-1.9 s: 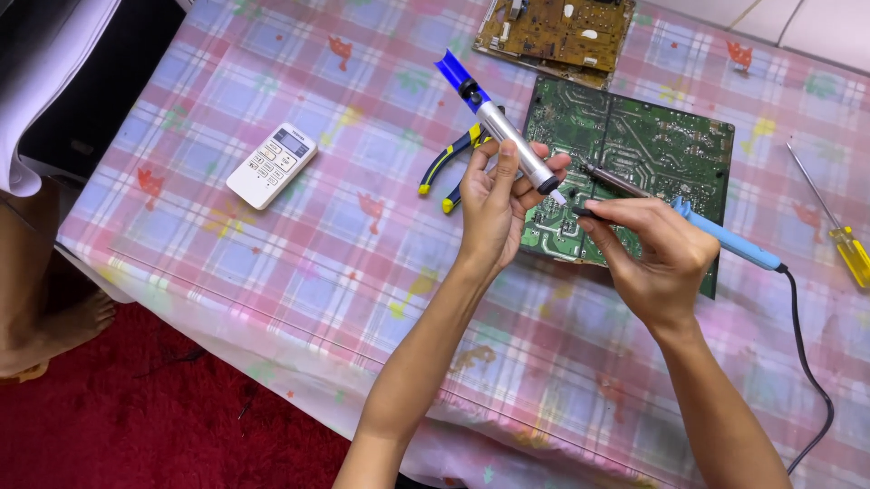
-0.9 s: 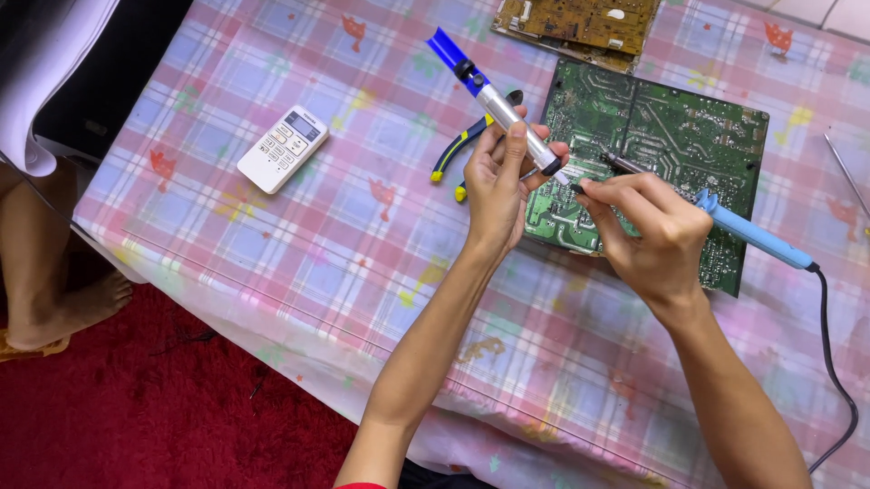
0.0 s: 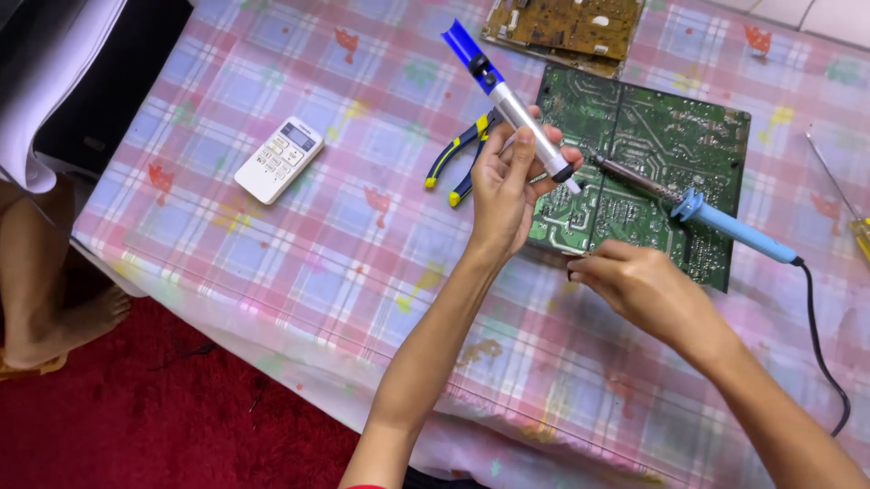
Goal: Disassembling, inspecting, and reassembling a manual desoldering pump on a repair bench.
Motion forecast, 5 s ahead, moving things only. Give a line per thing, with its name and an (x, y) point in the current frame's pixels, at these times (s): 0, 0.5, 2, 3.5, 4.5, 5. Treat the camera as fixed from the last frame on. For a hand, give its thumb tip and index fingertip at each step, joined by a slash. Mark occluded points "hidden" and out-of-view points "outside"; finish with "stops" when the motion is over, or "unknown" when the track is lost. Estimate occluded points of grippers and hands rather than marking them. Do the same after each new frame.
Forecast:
blue and silver desoldering pump: (511, 107) (509, 111) (499, 106) (518, 98) (620, 26) (623, 25)
small black pinned component: (571, 274) (561, 266) (561, 266) (562, 262) (725, 114) (724, 122)
left hand: (527, 133)/(535, 113) (525, 139)/(533, 117) (523, 133)/(519, 108) (548, 103)/(537, 100) (640, 35)/(655, 29) (649, 42)/(655, 29)
right hand: (579, 281)/(574, 269) (589, 214)/(596, 200) (573, 182)/(565, 189) (557, 271)/(578, 280) (721, 120)/(733, 112) (723, 123)/(725, 121)

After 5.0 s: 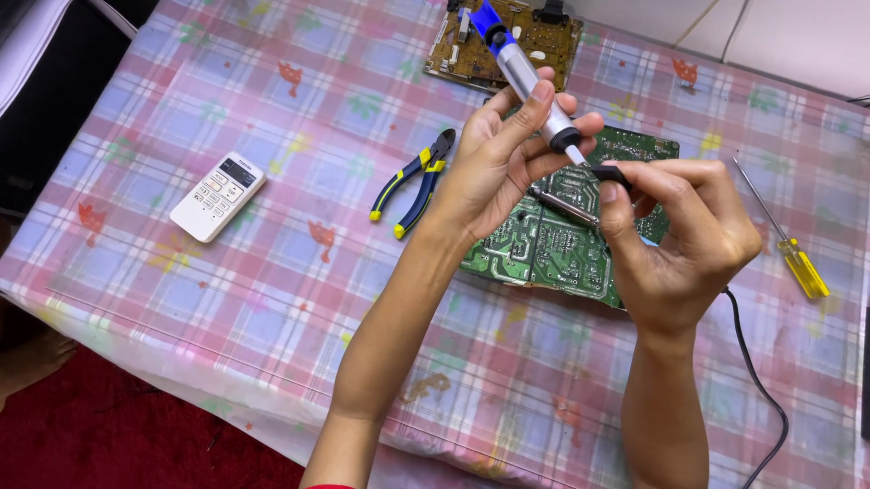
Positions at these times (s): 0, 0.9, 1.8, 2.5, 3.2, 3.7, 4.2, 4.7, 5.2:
blue and silver desoldering pump: (522, 75) (495, 76) (535, 95) (539, 102) (448, 114) (407, 178) stops
small black pinned component: (609, 174) (592, 167) (573, 211) (576, 215) (533, 284) (509, 323) stops
left hand: (544, 93)/(556, 76) (532, 94)/(528, 84) (567, 140)/(550, 121) (571, 148)/(558, 123) (509, 150)/(489, 130) (463, 193)/(437, 169) (466, 194)/(436, 172) (468, 197)/(439, 174) (460, 195)/(433, 171)
right hand: (614, 171)/(617, 169) (603, 159)/(603, 156) (578, 213)/(581, 203) (583, 223)/(577, 204) (513, 330)/(519, 330) (528, 204)/(531, 190) (523, 204)/(527, 189) (523, 199)/(530, 197) (518, 203)/(524, 201)

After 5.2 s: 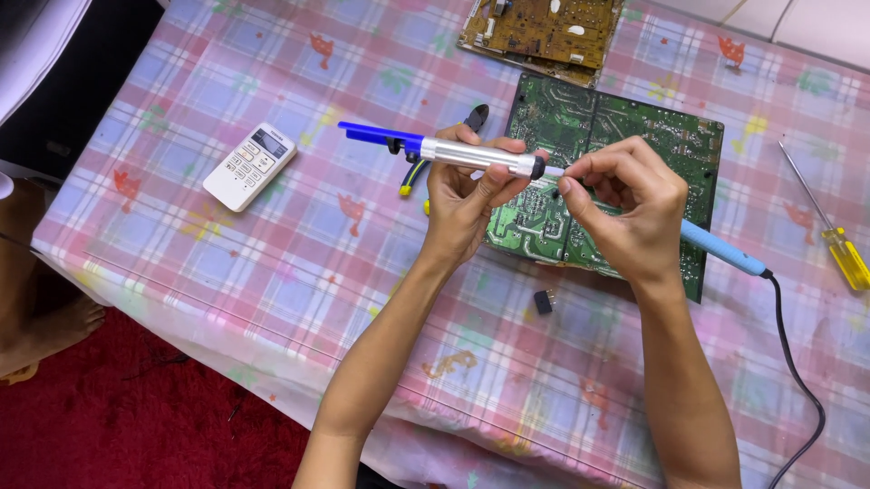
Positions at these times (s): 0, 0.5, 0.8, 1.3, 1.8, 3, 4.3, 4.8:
blue and silver desoldering pump: (447, 152) (454, 150) (457, 152) (455, 153) (458, 154) (468, 141) (457, 149) (456, 153)
small black pinned component: (544, 302) (544, 302) (544, 302) (544, 302) (544, 302) hidden (539, 178) (546, 185)
left hand: (502, 165)/(474, 141) (503, 166)/(480, 143) (513, 170)/(487, 145) (517, 172)/(486, 145) (522, 177)/(493, 152) (476, 147)/(492, 129) (479, 149)/(480, 141) (487, 153)/(481, 149)
right hand: (563, 176)/(569, 173) (565, 178)/(571, 174) (574, 177)/(577, 181) (573, 177)/(577, 183) (580, 182)/(579, 187) (572, 326)/(551, 316) (550, 177)/(551, 179) (559, 182)/(559, 187)

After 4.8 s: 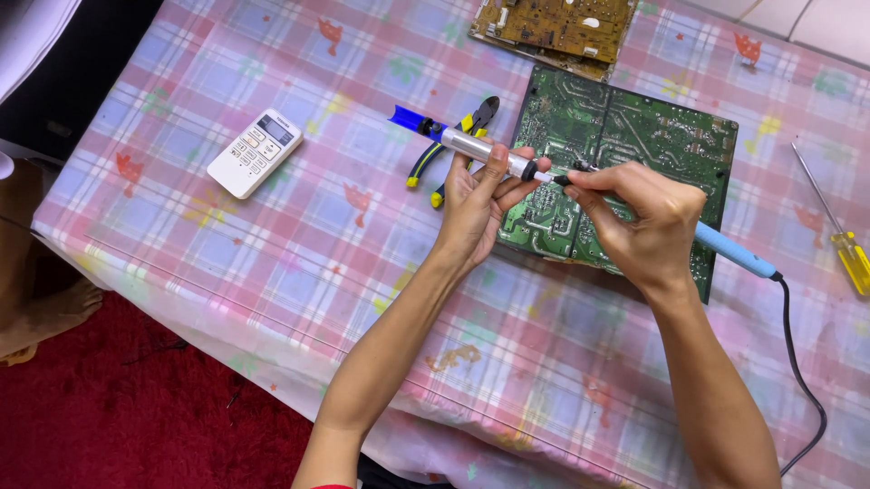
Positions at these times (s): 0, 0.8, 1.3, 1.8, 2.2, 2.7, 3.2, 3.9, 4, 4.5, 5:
blue and silver desoldering pump: (468, 145) (472, 136) (479, 129) (471, 125) (451, 123) (467, 131) stops
small black pinned component: (563, 181) (563, 184) (559, 193) (570, 179) hidden hidden hidden (590, 179) (588, 187) (576, 188) (573, 185)
left hand: (500, 147)/(493, 142) (505, 152)/(501, 143) (515, 157)/(509, 140) (508, 153)/(502, 138) (495, 142)/(483, 127) (500, 145)/(496, 134) stops
right hand: (574, 178)/(574, 184) (566, 190)/(569, 180) (560, 193)/(559, 186) (568, 187)/(563, 164) (553, 193)/(563, 173) (573, 173)/(557, 185) (571, 181)/(562, 197) (583, 188)/(600, 168) (577, 190)/(590, 175) (565, 192)/(585, 185) (567, 189)/(585, 179)

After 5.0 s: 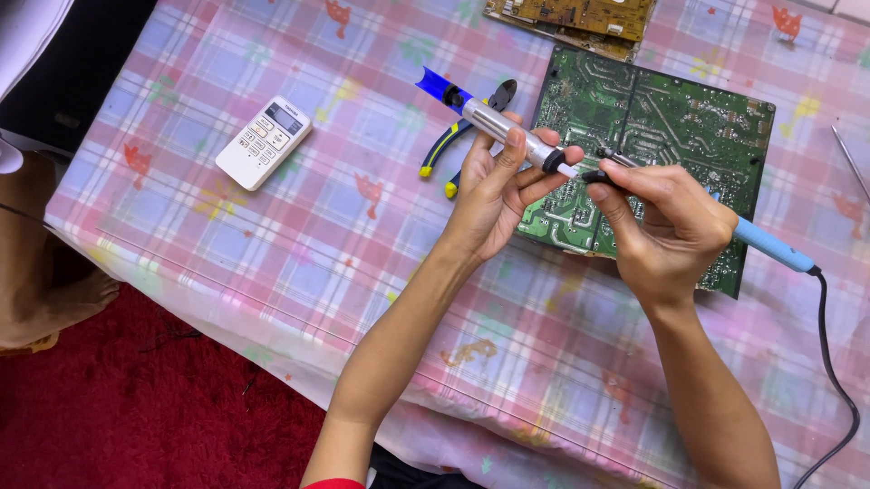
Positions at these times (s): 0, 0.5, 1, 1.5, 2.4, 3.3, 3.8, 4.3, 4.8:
blue and silver desoldering pump: (489, 121) (476, 122) (468, 127) (485, 122) (482, 138) (579, 12) (601, 48) (598, 46) (595, 37)
small black pinned component: (597, 177) (588, 167) (574, 163) (600, 156) (604, 153) (768, 118) (763, 112) (761, 120) (755, 131)
left hand: (516, 134)/(519, 124) (519, 139)/(512, 128) (519, 139)/(501, 125) (527, 148)/(514, 113) (519, 146)/(502, 127) (664, 53)/(623, 17) (653, 62)/(635, 42) (667, 67)/(633, 50) (680, 69)/(632, 39)
right hand: (591, 181)/(611, 171) (586, 167)/(594, 158) (584, 163)/(577, 160) (612, 158)/(606, 148) (588, 162)/(604, 162) (765, 123)/(781, 106) (758, 120)/(764, 99) (756, 125)/(772, 115) (728, 117)/(754, 114)

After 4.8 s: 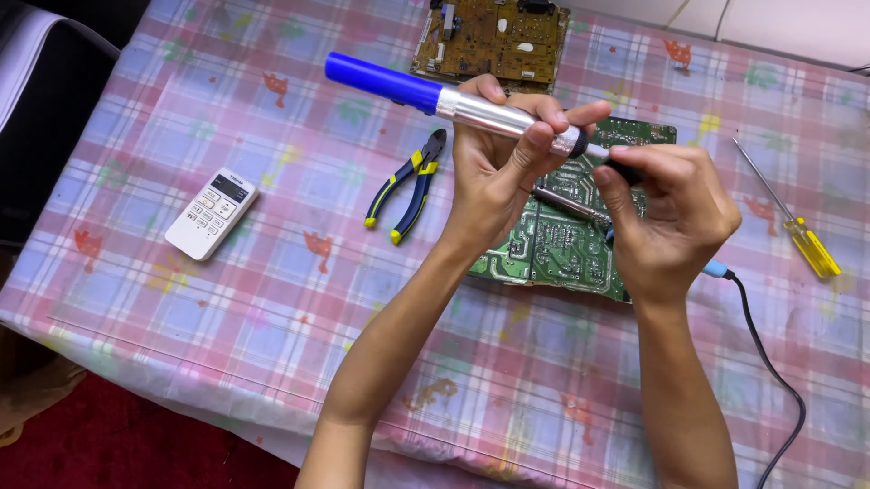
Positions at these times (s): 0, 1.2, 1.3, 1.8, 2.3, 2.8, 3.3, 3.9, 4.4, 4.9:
blue and silver desoldering pump: (468, 109) (472, 102) (477, 103) (497, 104) (505, 117) (479, 104) (489, 82) (486, 100) stops
small black pinned component: (624, 170) (668, 178) (665, 177) (653, 197) (651, 201) (622, 185) (591, 168) (612, 157) (605, 160) (604, 158)
left hand: (539, 131)/(502, 105) (539, 122)/(505, 104) (543, 125)/(510, 105) (569, 128)/(532, 110) (585, 139)/(548, 131) (542, 119)/(513, 92) (535, 104)/(528, 98) stops
right hand: (600, 160)/(620, 156) (637, 154)/(654, 161) (630, 157)/(653, 163) (629, 167)/(638, 178) (646, 177)/(648, 184) (679, 161)/(645, 132) (588, 169)/(602, 156) (595, 164)/(617, 143) (603, 159)/(617, 149) (601, 159)/(616, 149)

